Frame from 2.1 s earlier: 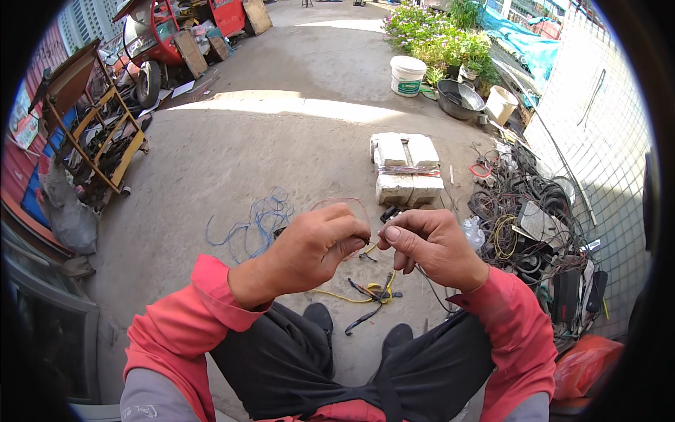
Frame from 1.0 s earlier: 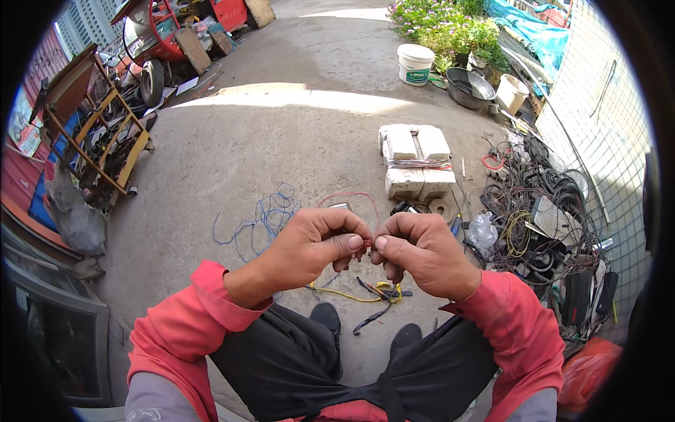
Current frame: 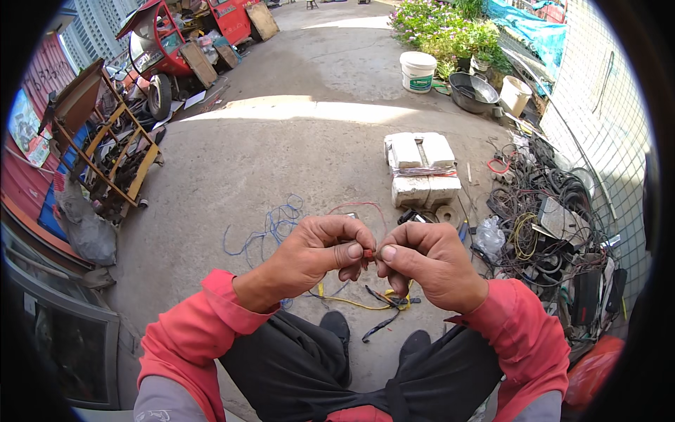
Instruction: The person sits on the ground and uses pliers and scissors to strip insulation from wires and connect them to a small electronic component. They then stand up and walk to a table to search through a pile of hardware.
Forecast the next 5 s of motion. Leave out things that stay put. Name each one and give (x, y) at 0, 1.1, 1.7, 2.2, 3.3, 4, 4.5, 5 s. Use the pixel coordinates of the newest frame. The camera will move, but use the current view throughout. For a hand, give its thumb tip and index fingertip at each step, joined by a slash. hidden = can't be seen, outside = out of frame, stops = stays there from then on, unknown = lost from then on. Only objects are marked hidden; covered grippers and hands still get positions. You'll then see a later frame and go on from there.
yellow wire with metal terminal: (378, 256) (382, 262) (370, 239) (362, 286) hidden hidden hidden hidden
left hand: (360, 249)/(369, 251) (372, 256)/(377, 259) (355, 249)/(354, 242) (217, 390)/(217, 384) (55, 290)/(60, 297) (60, 160)/(61, 162) (73, 108)/(74, 111) (84, 82)/(84, 84)
right hand: (387, 250)/(380, 259) (385, 283)/(405, 282) (380, 250)/(397, 259) (439, 349)/(440, 351) (245, 153)/(251, 158) (231, 143)/(238, 145) (167, 91)/(168, 92) (140, 68)/(140, 71)

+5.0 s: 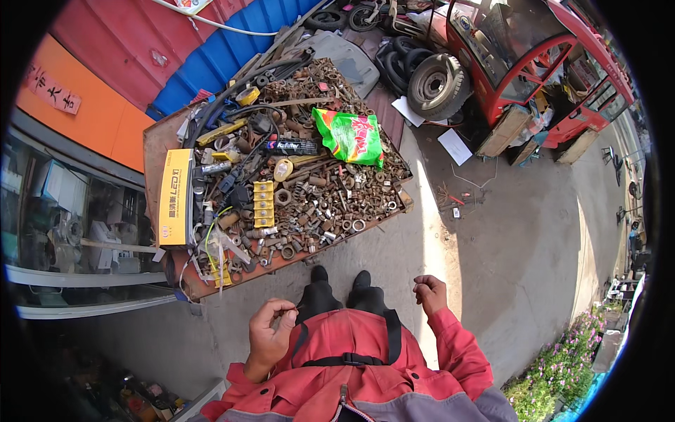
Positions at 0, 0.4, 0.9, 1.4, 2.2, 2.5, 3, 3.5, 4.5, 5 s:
small screw: hidden (302, 296) hidden hidden (284, 291) (285, 291) (281, 297) (272, 300) (273, 298) (280, 293)
left hand: (293, 312)/(292, 309) (301, 298)/(299, 294) (283, 296)/(279, 292) (280, 292)/(277, 288) (284, 292)/(282, 288) (284, 295)/(281, 290) (280, 299)/(277, 294) (274, 302)/(271, 297) (270, 301)/(268, 297) (278, 296)/(275, 291)
right hand: (419, 287)/(414, 282) (399, 269)/(397, 262) (353, 250)/(376, 210) (335, 258)/(370, 209) (343, 265)/(367, 215) (350, 262)/(372, 213) (349, 261)/(370, 213) (344, 262)/(360, 214) (332, 223)/(340, 187) (322, 241)/(324, 203)

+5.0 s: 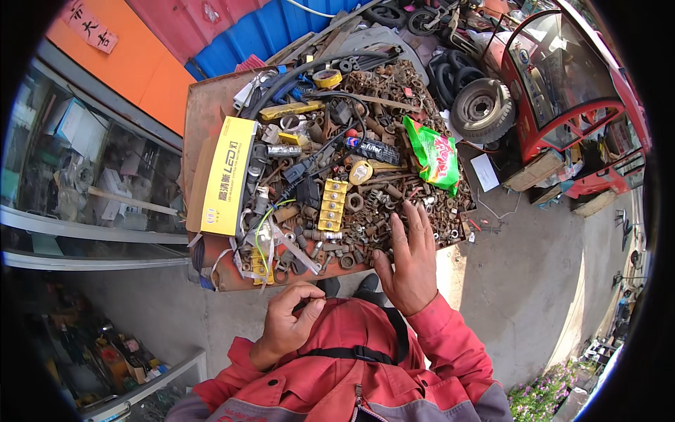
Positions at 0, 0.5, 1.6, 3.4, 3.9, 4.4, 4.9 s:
yellow blister strip of button batteries: (332, 205) (332, 205) (332, 205) (332, 205) (306, 208) stops
left hand: (321, 302)/(318, 296) (322, 300)/(319, 294) (316, 299)/(313, 295) (323, 300)/(321, 296) (314, 298)/(312, 294) (311, 298)/(309, 294) (307, 297)/(305, 293)
right hand: (381, 254)/(396, 217) (368, 245)/(400, 205) (366, 252)/(370, 223) (336, 257)/(353, 216) (326, 262)/(318, 222) (408, 233)/(405, 208) (420, 234)/(419, 222)

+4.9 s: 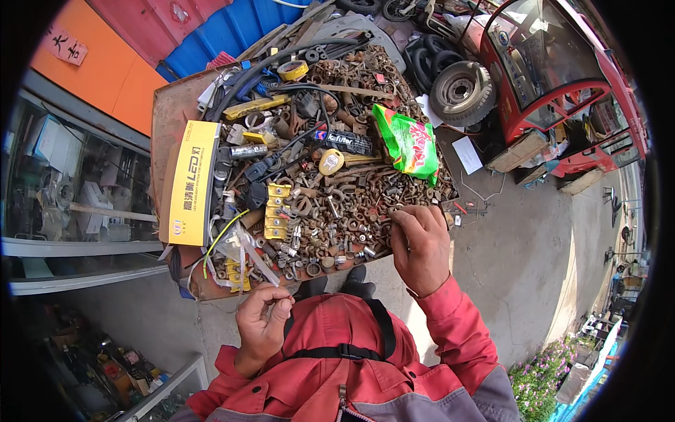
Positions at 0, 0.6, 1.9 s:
right hand: (399, 228)/(398, 215) (383, 206)/(388, 208) (416, 215)/(404, 223)

